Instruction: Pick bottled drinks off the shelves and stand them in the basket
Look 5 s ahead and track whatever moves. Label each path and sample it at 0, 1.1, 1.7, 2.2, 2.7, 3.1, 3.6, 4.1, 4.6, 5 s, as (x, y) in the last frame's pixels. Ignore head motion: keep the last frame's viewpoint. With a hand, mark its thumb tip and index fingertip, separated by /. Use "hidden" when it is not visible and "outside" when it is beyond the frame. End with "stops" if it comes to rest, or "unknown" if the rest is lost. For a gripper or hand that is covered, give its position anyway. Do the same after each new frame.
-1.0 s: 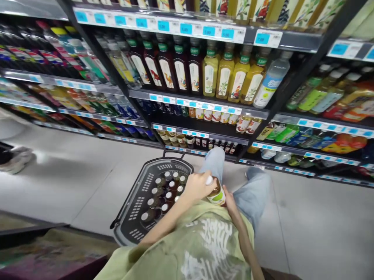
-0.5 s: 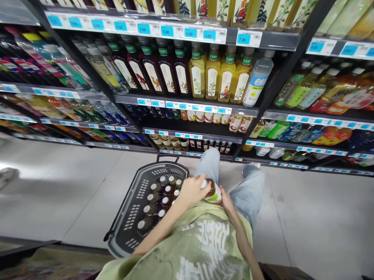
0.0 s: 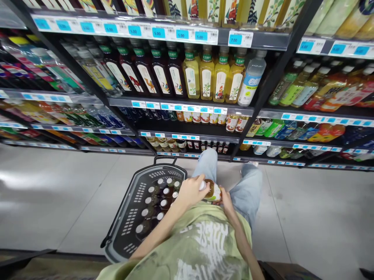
amber tea bottle with green-white label: (210, 191) (208, 192) (164, 188) (151, 196) (154, 197) (157, 196) (155, 196) (168, 186) (171, 188) (173, 184)
left hand: (206, 183)/(203, 183) (207, 179)/(202, 181) (159, 180)/(156, 182) (151, 190)/(149, 189) (155, 191)/(152, 189) (157, 189)/(154, 187) (155, 191)/(153, 188) (166, 182)/(165, 179) (167, 177)/(166, 176) (173, 170)/(169, 170)
right hand: (219, 186)/(214, 193) (218, 193)/(215, 200) (216, 192)/(214, 190) (212, 195)/(211, 193) stops

